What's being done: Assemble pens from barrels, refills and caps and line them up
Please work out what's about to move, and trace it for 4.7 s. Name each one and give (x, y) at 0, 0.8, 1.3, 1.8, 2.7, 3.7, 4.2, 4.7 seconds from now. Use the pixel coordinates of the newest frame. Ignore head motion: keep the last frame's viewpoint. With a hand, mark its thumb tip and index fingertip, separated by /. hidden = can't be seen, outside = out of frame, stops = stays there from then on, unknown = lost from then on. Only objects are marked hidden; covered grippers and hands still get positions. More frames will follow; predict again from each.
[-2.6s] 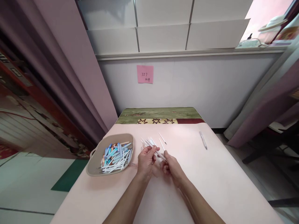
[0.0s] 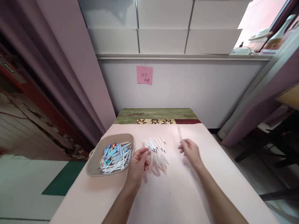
translucent white pen: (181, 138) (160, 154) (160, 155) (157, 152) (150, 155) hidden hidden hidden
left hand: (150, 152)/(149, 150) (156, 148)/(154, 151) (157, 148)/(154, 150) (155, 147)/(153, 149) (150, 158)/(147, 156) (141, 175)/(142, 164) (142, 171)/(143, 160) (147, 165)/(143, 158)
right hand: (181, 142)/(181, 146) (159, 156)/(158, 158) (162, 153)/(159, 161) (160, 156)/(160, 158) (165, 151)/(166, 157) (161, 155)/(162, 159) (171, 156)/(170, 157) (171, 156)/(170, 158)

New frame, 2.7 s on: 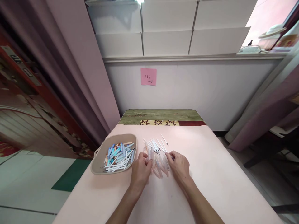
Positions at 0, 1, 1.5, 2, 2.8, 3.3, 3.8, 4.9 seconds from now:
left hand: (152, 158)/(149, 157) (143, 175)/(144, 164) (143, 171)/(145, 160) (149, 165)/(146, 158) (155, 175)/(143, 158) (153, 175)/(143, 159) (154, 176)/(141, 157) (155, 179)/(143, 156)
right hand: (168, 151)/(169, 158) (164, 155)/(164, 159) (174, 157)/(172, 158) (174, 157)/(172, 159) (176, 157)/(173, 159) (167, 161)/(167, 162) (147, 147)/(149, 146) (174, 151)/(173, 155)

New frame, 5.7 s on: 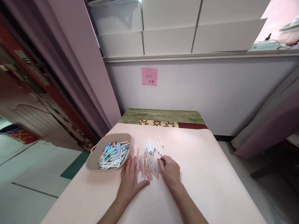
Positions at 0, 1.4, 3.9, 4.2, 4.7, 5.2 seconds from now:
left hand: (145, 179)/(135, 158) (144, 187)/(143, 167) (109, 154)/(110, 155) (109, 169)/(107, 163) (108, 173)/(111, 166) (116, 162)/(118, 157)
right hand: (161, 160)/(161, 163) (159, 146)/(163, 146) (155, 167)/(155, 171) stops

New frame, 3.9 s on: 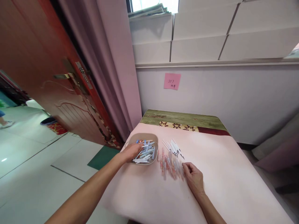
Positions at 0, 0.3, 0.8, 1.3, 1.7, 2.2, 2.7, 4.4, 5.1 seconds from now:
bunch of white refills: (143, 157) (145, 156) (145, 158) (144, 156) (147, 137) (158, 147) (176, 154) (181, 151) (181, 150)
white pen refill: hidden hidden hidden hidden hidden hidden hidden (142, 153) (167, 151)
left hand: (143, 148)/(142, 150) (143, 161)/(139, 156) (141, 164)/(142, 159) (147, 156)/(147, 152) (149, 142)/(152, 143) (165, 150)/(167, 154) (174, 169)/(176, 166) (141, 150)/(139, 147) (163, 159)/(167, 160)
right hand: (184, 165)/(183, 168) (184, 165)/(183, 168) (184, 165)/(183, 168) (184, 165)/(182, 168) (178, 159)/(177, 158) (169, 149)/(165, 148) (175, 149)/(171, 153) (183, 148)/(184, 148) (165, 154)/(162, 151)

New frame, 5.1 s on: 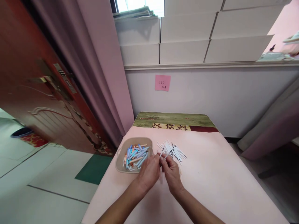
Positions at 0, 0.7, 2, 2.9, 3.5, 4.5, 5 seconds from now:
beige basket of pen parts: (135, 155) (135, 155) (135, 155) (135, 155) (135, 155) (135, 155) (130, 162)
white pen refill: (162, 155) (175, 149) hidden hidden hidden hidden hidden
left hand: (159, 163)/(163, 163) (150, 150)/(149, 148) (157, 149)/(155, 146) (173, 179)/(174, 168) (145, 171)/(146, 171) (154, 183)/(156, 173) (130, 181)/(130, 172)
right hand: (161, 158)/(157, 156) (176, 150)/(176, 151) (177, 153)/(176, 158) (183, 154)/(183, 152) (177, 175)/(177, 173) (180, 171)/(179, 168) (181, 171)/(181, 168)

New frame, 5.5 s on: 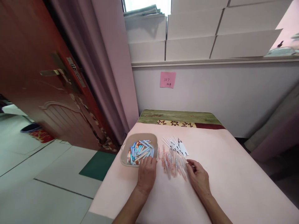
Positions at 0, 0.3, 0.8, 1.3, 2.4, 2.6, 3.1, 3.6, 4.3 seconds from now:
small blue pen cap: hidden hidden hidden hidden (137, 137) (136, 140) (143, 137) (148, 138) (171, 145)
left hand: (157, 163)/(156, 166) (144, 149)/(145, 151) unknown
right hand: (189, 165)/(188, 162) (188, 165)/(187, 163) (188, 164)/(186, 163) (184, 160)/(183, 157) (151, 146)/(151, 139) (151, 151)/(150, 145) (155, 147)/(152, 144) (149, 146)/(149, 147) (173, 148)/(174, 152)

